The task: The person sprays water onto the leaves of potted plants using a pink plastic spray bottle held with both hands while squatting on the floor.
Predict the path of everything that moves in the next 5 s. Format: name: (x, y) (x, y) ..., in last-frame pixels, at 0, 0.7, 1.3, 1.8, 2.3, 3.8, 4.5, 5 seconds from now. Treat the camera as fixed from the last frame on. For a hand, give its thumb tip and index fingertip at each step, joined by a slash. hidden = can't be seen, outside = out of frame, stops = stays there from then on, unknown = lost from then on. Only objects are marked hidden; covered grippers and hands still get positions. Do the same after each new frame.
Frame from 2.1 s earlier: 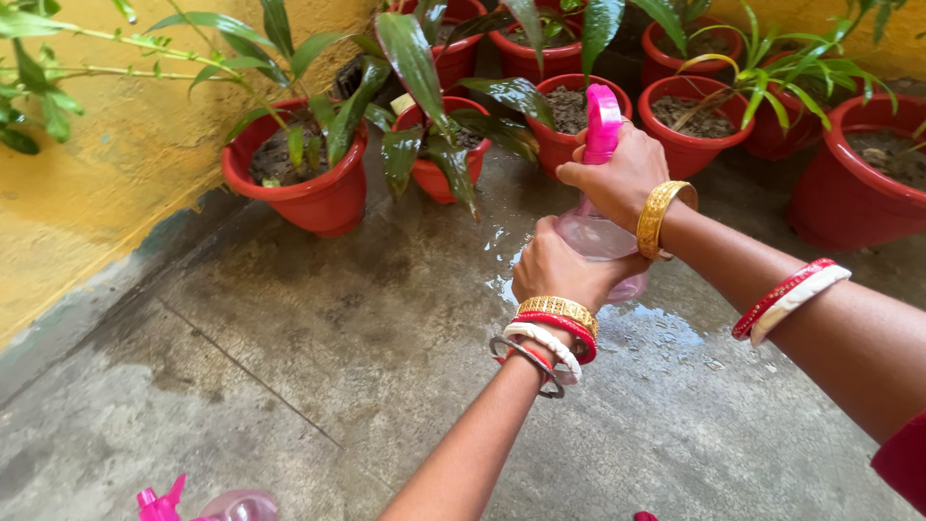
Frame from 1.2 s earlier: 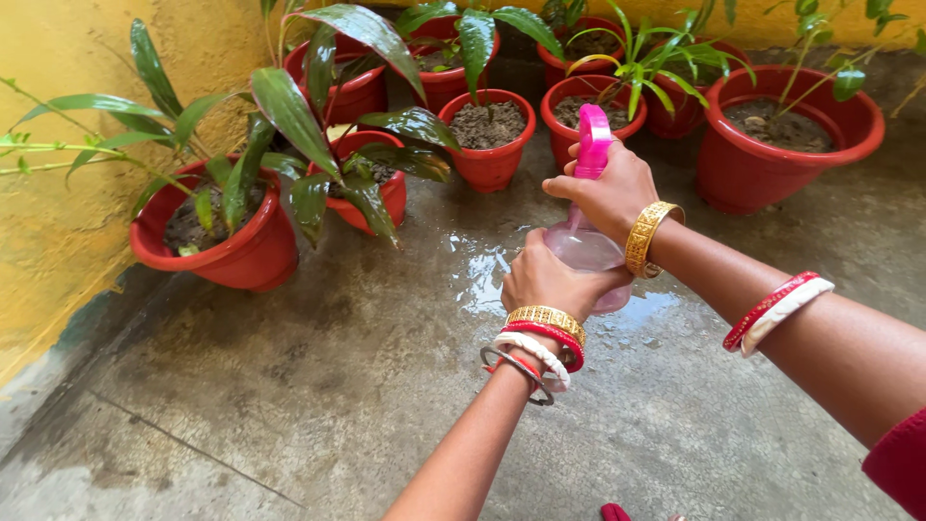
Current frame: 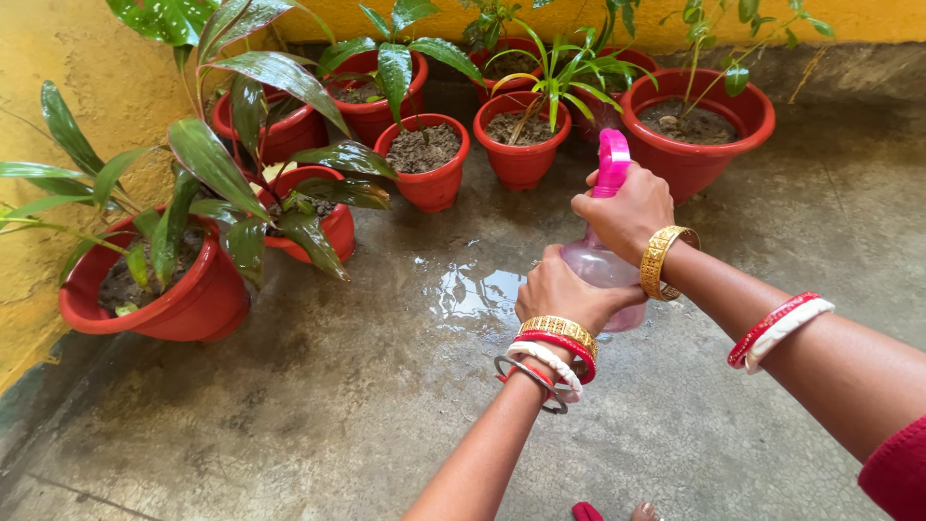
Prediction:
clear spray bottle with pink trigger head: (602, 249) (635, 247) (667, 251) (671, 255) (666, 256) (606, 246) (588, 245) (564, 243)
left hand: (650, 297)/(569, 259) (679, 299)/(597, 257) (709, 306)/(629, 257) (712, 312)/(633, 255) (701, 315)/(625, 258) (650, 303)/(573, 258) (638, 295)/(562, 253) (615, 290)/(540, 252)
right hand: (578, 199)/(598, 186) (612, 195)/(638, 179) (649, 197)/(676, 184) (656, 199)/(684, 186) (654, 196)/(683, 186) (582, 195)/(613, 175) (566, 197)/(591, 179) (539, 199)/(565, 179)

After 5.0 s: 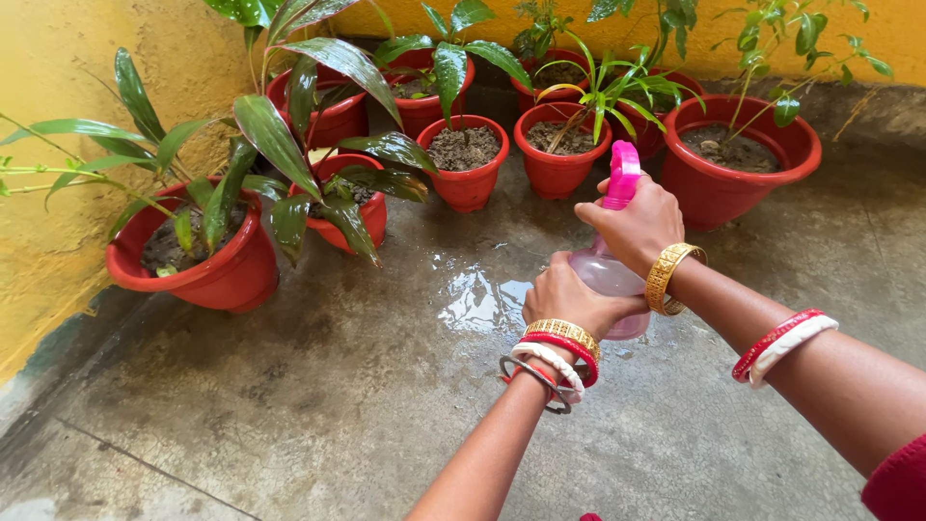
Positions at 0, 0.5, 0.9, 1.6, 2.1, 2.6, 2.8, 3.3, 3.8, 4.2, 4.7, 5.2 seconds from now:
clear spray bottle with pink trigger head: (605, 256) (576, 254) (554, 254) (507, 256) (479, 255) (453, 257) (439, 260) (428, 267) (423, 278) (413, 283) (387, 284) (360, 294)
left hand: (655, 308)/(579, 263) (623, 302)/(552, 263) (602, 296)/(529, 264) (559, 293)/(485, 274) (531, 290)/(456, 272) (504, 292)/(434, 277) (491, 298)/(419, 268) (485, 303)/(416, 274) (480, 310)/(410, 287) (470, 307)/(400, 289) (437, 312)/(359, 293) (413, 322)/(339, 301)
right hand: (583, 210)/(610, 194) (552, 209)/(578, 192) (527, 209)/(549, 190) (474, 219)/(498, 192) (443, 219)/(464, 197) (411, 223)/(437, 195) (396, 223)/(424, 185) (392, 230)/(412, 201) (384, 247)/(403, 220) (372, 256)/(387, 223) (342, 295)/(351, 208) (317, 300)/(335, 236)

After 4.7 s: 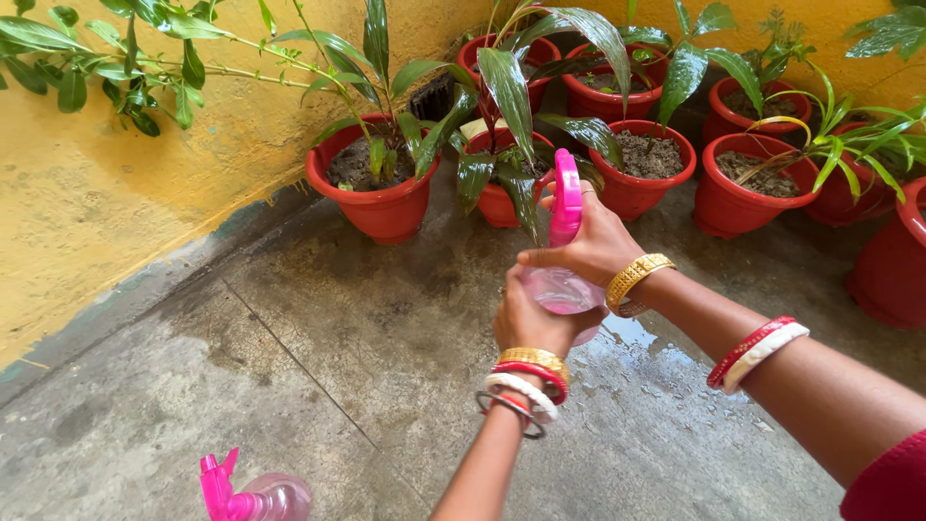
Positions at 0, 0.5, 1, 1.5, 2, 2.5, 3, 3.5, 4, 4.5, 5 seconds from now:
clear spray bottle with pink trigger head: (564, 266) (538, 267) (525, 268) (520, 272) (531, 273) (546, 278) (588, 285) (632, 297) (673, 306) (726, 298) (825, 301)
left hand: (608, 309)/(528, 266) (583, 310)/(510, 267) (572, 309)/(492, 267) (571, 305)/(492, 275) (589, 304)/(499, 275) (606, 312)/(518, 280) (647, 329)/(558, 283) (687, 349)/(597, 294) (729, 362)/(633, 298) (783, 361)/(688, 289) (883, 378)/(776, 285)
right hand: (524, 262)/(551, 185) (505, 259)/(529, 206) (492, 261)/(518, 214) (489, 266)/(504, 212) (498, 255)/(514, 211) (519, 256)/(530, 224) (567, 256)/(581, 227) (612, 263)/(630, 242) (654, 266)/(675, 248) (709, 255)/(737, 236) (816, 253)/(849, 238)

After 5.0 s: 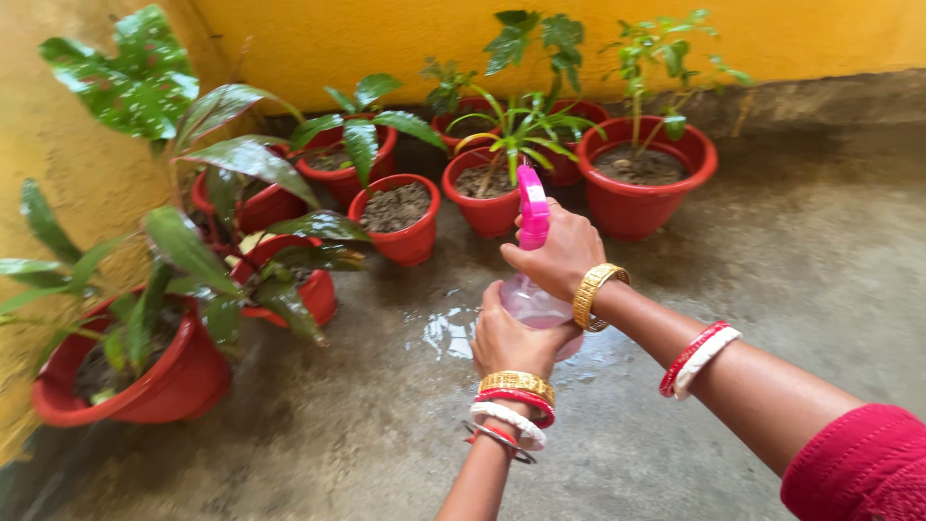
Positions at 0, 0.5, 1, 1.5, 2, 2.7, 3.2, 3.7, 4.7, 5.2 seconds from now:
clear spray bottle with pink trigger head: (532, 279) (575, 271) (606, 273) (627, 280) (600, 281) (547, 285) (526, 290) (489, 304) (432, 330) (401, 344)
left hand: (587, 322)/(500, 282) (629, 315)/(543, 272) (655, 323)/(572, 273) (673, 335)/(594, 279) (645, 335)/(565, 283) (594, 330)/(519, 288) (573, 331)/(496, 293) (536, 343)/(461, 308) (485, 362)/(424, 333) (457, 371)/(388, 345)
right hand: (506, 247)/(526, 221) (551, 235)/(574, 212) (585, 238)/(609, 218) (611, 240)/(637, 225) (579, 244)/(605, 228) (517, 248)/(544, 223) (495, 256)/(521, 232) (453, 276)/(481, 246) (388, 322)/(421, 273) (356, 340)/(390, 288)

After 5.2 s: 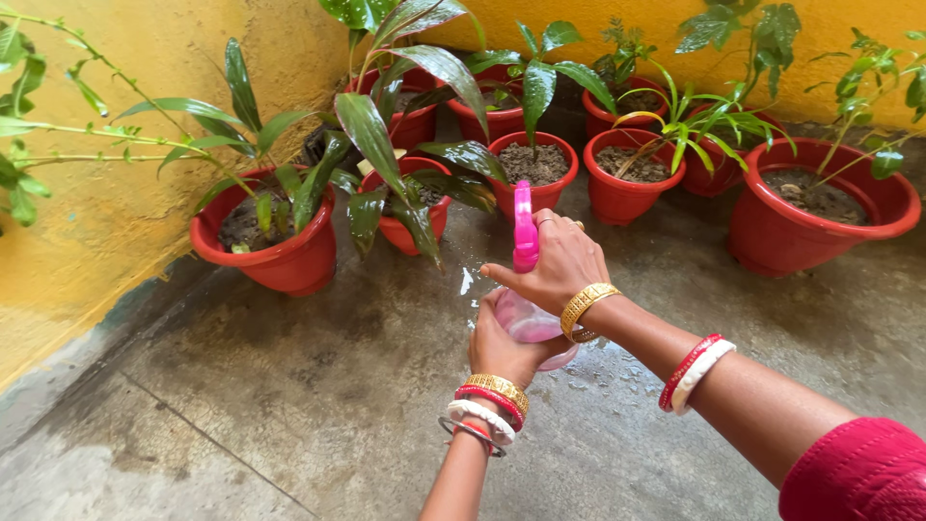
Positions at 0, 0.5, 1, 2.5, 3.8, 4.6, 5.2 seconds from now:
clear spray bottle with pink trigger head: (527, 292) (493, 301) (466, 305) (452, 313) (533, 309) (593, 317) (640, 319)
left hand: (576, 338)/(508, 290) (544, 339)/(476, 301) (522, 337)/(451, 307) (513, 332)/(439, 319) (581, 350)/(505, 311) (642, 365)/(563, 316) (684, 375)/(607, 314)
right hand: (488, 274)/(533, 235) (449, 285)/(494, 246) (422, 294)/(462, 251) (407, 314)/(445, 256) (490, 297)/(529, 258) (551, 295)/(599, 267) (600, 291)/(645, 267)

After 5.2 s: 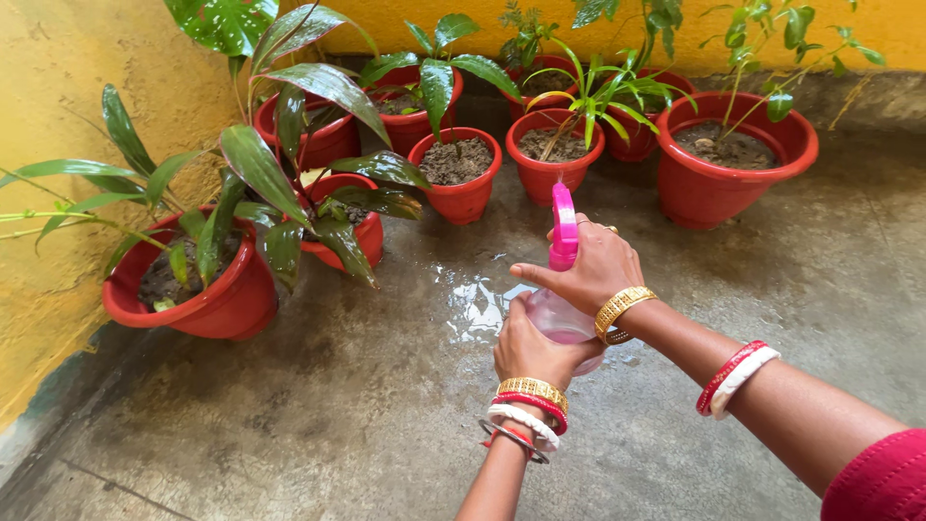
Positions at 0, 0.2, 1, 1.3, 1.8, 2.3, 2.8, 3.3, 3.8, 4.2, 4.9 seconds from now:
clear spray bottle with pink trigger head: (560, 295) (569, 292) (615, 287) (637, 284) (670, 282) (703, 285) (691, 287) (655, 278) (620, 275) (604, 276) (572, 277)
left hand: (608, 342)/(532, 295) (614, 341)/(536, 292) (657, 343)/(579, 282) (678, 344)/(603, 282) (706, 347)/(630, 275) (736, 353)/(658, 273) (723, 353)/(648, 277) (690, 341)/(614, 269) (661, 334)/(585, 272) (650, 331)/(570, 276) (617, 326)/(543, 276)
right hand: (515, 275)/(558, 243) (524, 272)/(568, 236) (571, 261)/(621, 237) (594, 254)/(648, 228) (630, 248)/(686, 227) (667, 244)/(723, 230) (653, 247)/(707, 231) (617, 242)/(671, 221) (578, 245)/(632, 220) (558, 251)/(609, 223) (525, 256)/(573, 224)

